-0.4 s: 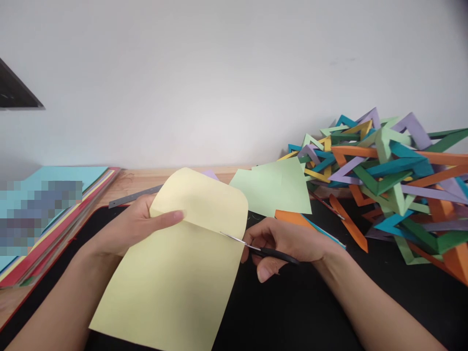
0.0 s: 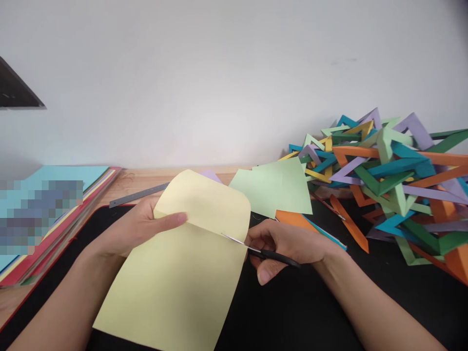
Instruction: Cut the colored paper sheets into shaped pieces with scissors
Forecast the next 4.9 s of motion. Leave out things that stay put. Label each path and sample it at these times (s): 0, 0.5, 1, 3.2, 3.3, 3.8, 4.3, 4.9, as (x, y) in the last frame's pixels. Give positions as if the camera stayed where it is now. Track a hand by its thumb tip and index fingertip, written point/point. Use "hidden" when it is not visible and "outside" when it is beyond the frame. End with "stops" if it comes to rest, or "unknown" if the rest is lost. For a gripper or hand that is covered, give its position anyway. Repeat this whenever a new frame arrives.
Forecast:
left hand: (191, 217)/(201, 207) (192, 217)/(202, 202) (192, 218)/(203, 204) (198, 219)/(208, 215) stops
right hand: (258, 288)/(242, 268) (258, 289)/(244, 268) (256, 288)/(245, 268) (252, 290)/(236, 273) (255, 292)/(237, 273) (253, 290)/(241, 274) (253, 291)/(233, 271) (254, 294)/(240, 274)

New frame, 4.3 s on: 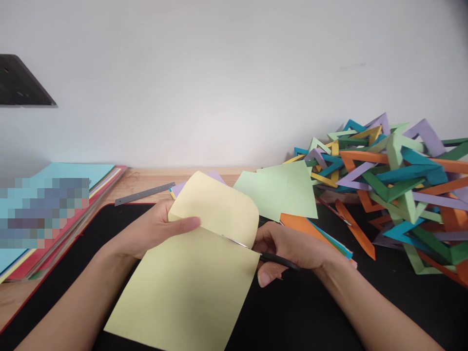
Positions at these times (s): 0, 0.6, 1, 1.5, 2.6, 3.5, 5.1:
pale yellow paper sheet: (194, 263) (193, 263) (193, 263) (196, 264) (195, 263) (185, 262) (211, 249)
black-handled scissors: (263, 255) (262, 254) (261, 254) (261, 256) (264, 254) (278, 210) (266, 210)
right hand: (260, 294)/(239, 273) (261, 297)/(246, 276) (259, 293)/(243, 276) (258, 290)/(242, 274) (258, 292)/(244, 270) (264, 233)/(254, 215) (245, 218)/(251, 206)

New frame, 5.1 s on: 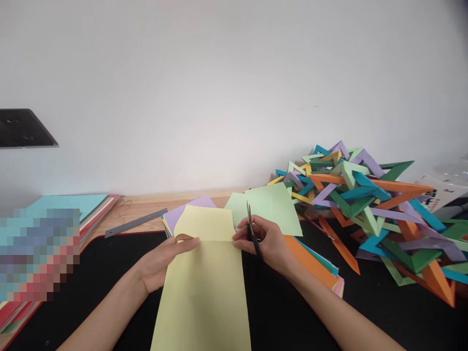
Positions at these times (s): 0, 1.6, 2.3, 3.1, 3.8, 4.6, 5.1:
pale yellow paper sheet: (203, 278) (193, 284) (176, 282) (179, 291) stops
black-handled scissors: (253, 234) (248, 240) (254, 270) (251, 282) stops
right hand: (234, 244)/(240, 231) (227, 249)/(235, 236) (250, 297)/(240, 282) (246, 317)/(233, 300) (247, 325)/(231, 302) stops

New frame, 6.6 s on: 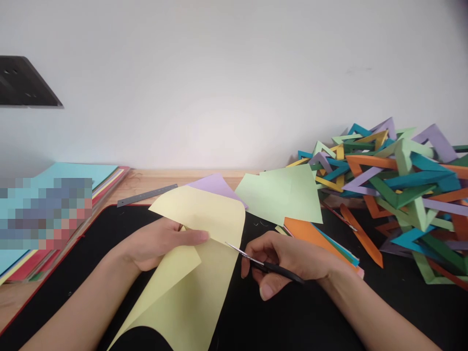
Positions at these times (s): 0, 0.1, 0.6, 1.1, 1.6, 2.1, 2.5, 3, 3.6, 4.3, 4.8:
right hand: (264, 310)/(244, 280) (262, 305)/(245, 281) (259, 303)/(246, 282) (258, 305)/(243, 281) (255, 301)/(245, 282) (257, 305)/(237, 280) (254, 304)/(243, 283) (253, 302)/(244, 285) (255, 302)/(244, 284) (255, 306)/(241, 285) (255, 306)/(245, 286)

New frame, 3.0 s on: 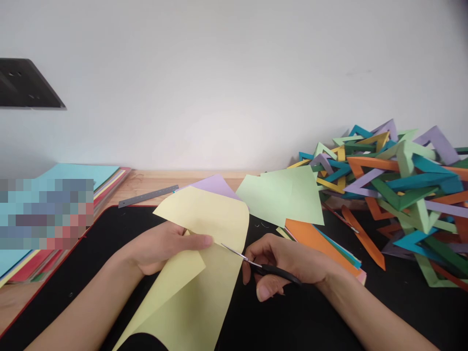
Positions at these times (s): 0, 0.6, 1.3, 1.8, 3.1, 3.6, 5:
right hand: (255, 304)/(245, 286) (257, 304)/(246, 285) (257, 308)/(243, 286) (258, 308)/(247, 288) (254, 308)/(241, 285) (255, 310)/(235, 286) (257, 307)/(240, 287)

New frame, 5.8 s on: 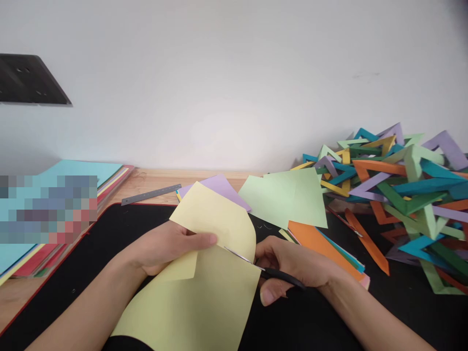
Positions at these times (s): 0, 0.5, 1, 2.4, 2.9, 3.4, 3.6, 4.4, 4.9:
left hand: (223, 242)/(223, 235) (222, 240)/(222, 238) (222, 240)/(222, 238) (225, 230)/(227, 229) (225, 227)/(226, 233) (225, 229)/(226, 230) (225, 231)/(228, 228) (226, 235)/(226, 231) (223, 232)/(224, 237)
right hand: (260, 310)/(245, 291) (258, 307)/(244, 290) (258, 306)/(247, 291) (273, 328)/(236, 291) (268, 321)/(249, 292) (270, 324)/(244, 291) (290, 335)/(237, 289) (271, 315)/(239, 285) (273, 318)/(242, 291)

